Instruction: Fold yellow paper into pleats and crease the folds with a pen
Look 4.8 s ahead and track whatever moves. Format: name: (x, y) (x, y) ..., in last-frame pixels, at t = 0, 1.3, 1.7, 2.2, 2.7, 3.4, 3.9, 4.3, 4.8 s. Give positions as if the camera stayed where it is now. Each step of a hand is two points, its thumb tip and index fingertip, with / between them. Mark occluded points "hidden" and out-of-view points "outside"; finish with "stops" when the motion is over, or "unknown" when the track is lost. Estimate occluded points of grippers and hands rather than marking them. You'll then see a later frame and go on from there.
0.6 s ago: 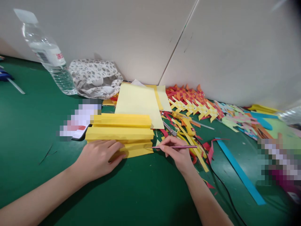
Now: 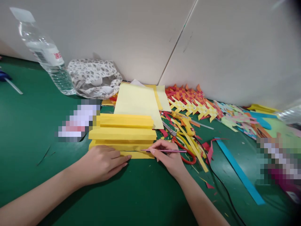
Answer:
slim metallic pink pen tool: (165, 151) (174, 149) (176, 149) (173, 151) (171, 151) (175, 150) (177, 150) (171, 151) (176, 150)
left hand: (125, 164)/(130, 159) (125, 165)/(130, 158) (124, 164)/(129, 158) (126, 166)/(134, 155) stops
right hand: (151, 149)/(151, 153) (161, 147)/(162, 152) (162, 146)/(162, 150) (159, 149)/(160, 154) (158, 149)/(158, 154) (162, 149)/(162, 153) (163, 149)/(164, 153) (158, 150)/(158, 154) (163, 148)/(163, 153)

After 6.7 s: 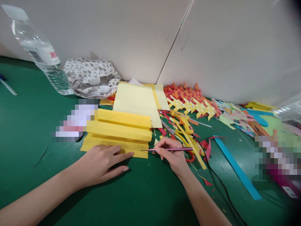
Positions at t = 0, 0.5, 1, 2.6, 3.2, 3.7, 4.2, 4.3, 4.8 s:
pleated yellow paper sheet: (119, 130) (120, 130) (119, 128) (97, 103) (41, 106) (54, 115) (64, 121) (94, 116) (124, 131)
slim metallic pink pen tool: (169, 149) (171, 150) (173, 148) (150, 159) (150, 162) (152, 163) (192, 140) (197, 138) (158, 153)
narrow yellow paper strip: hidden hidden (120, 152) (116, 153) (114, 146) (116, 152) (160, 139) (182, 128) (181, 121)
left hand: (126, 167)/(133, 155) (126, 167)/(133, 155) (125, 167)/(133, 154) (89, 122)/(91, 119) (84, 137)/(93, 121) unknown
right hand: (156, 148)/(156, 152) (158, 148)/(158, 153) (159, 143)/(159, 147) (138, 161)/(139, 154) (144, 154)/(143, 162) (143, 155)/(141, 158) (174, 132)/(187, 137) (183, 128)/(197, 133) (143, 152)/(154, 153)

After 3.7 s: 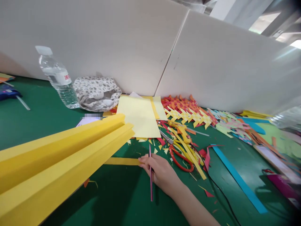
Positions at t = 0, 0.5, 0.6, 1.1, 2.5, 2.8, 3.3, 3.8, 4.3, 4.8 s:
pleated yellow paper sheet: (69, 129) (75, 134) (99, 128) (125, 141) (135, 145) (136, 149) (137, 149) (137, 148) (136, 145) (135, 145)
slim metallic pink pen tool: (151, 172) (186, 149) (191, 147) (156, 162) (162, 156) (159, 162) (163, 158) (157, 158) (182, 154) (168, 152)
narrow yellow paper strip: (118, 161) (158, 148) (177, 138) (176, 132) stops
right hand: (143, 164)/(141, 167) (170, 142)/(182, 146) (178, 138)/(191, 142) (142, 161)/(152, 161) (159, 157)/(155, 159) (154, 163)/(154, 164) (155, 155)/(157, 156) (147, 157)/(148, 154) (183, 147)/(169, 140) (156, 151)/(161, 151)

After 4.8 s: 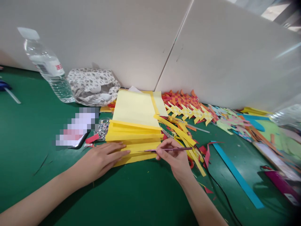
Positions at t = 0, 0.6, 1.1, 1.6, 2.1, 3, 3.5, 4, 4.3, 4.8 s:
slim metallic pink pen tool: (169, 149) (163, 151) (158, 152) (171, 149) (170, 151) (176, 149) (188, 146) (211, 151) (168, 156) (172, 152)
left hand: (116, 158)/(130, 152) (117, 158)/(129, 153) (117, 158)/(129, 153) (117, 158)/(129, 153) (129, 158)/(136, 154) (132, 157)/(139, 153) stops
right hand: (157, 149)/(161, 148) (153, 152)/(157, 153) (147, 153)/(152, 154) (158, 149)/(163, 151) (159, 151)/(165, 154) (160, 147)/(167, 152) (173, 143)/(179, 149) (189, 141)/(192, 148) (159, 154)/(164, 156) (161, 150)/(167, 154)

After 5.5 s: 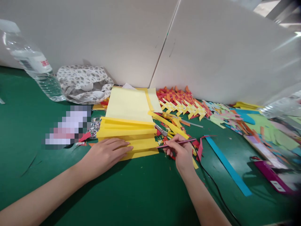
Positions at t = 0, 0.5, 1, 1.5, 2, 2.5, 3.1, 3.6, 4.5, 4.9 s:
slim metallic pink pen tool: (176, 143) (182, 142) (182, 141) (181, 141) (190, 141) (158, 146) (175, 142) (189, 140) (174, 142) (187, 145)
right hand: (166, 140)/(171, 146) (171, 139)/(176, 145) (171, 139)/(176, 145) (173, 138)/(178, 144) (178, 138)/(182, 144) (149, 145)/(155, 148) (166, 139)/(171, 143) (177, 137)/(182, 142) (164, 140)/(169, 145) (174, 139)/(178, 146)

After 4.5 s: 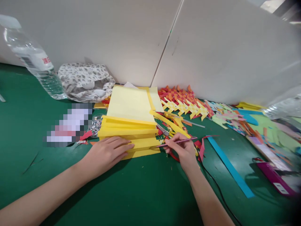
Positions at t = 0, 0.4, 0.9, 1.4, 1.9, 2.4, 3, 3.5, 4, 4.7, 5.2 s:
slim metallic pink pen tool: (176, 142) (190, 146) (158, 148) (175, 143) (163, 149) (171, 143) (161, 147) (182, 141) (175, 145) (165, 145) (146, 148)
left hand: (125, 152)/(133, 147) (126, 152)/(134, 147) (126, 152)/(133, 147) (126, 152)/(133, 146) (126, 152)/(133, 146) (125, 152)/(133, 146) (126, 152)/(133, 146) (125, 153)/(133, 147) (126, 152)/(134, 146) (109, 154)/(117, 149) (112, 151)/(120, 148)
right hand: (166, 140)/(171, 145) (177, 139)/(180, 146) (147, 146)/(152, 150) (165, 139)/(169, 145) (155, 145)/(159, 149) (160, 140)/(165, 146) (149, 144)/(154, 149) (170, 138)/(173, 143) (164, 141)/(168, 147) (152, 142)/(157, 147) (136, 145)/(142, 151)

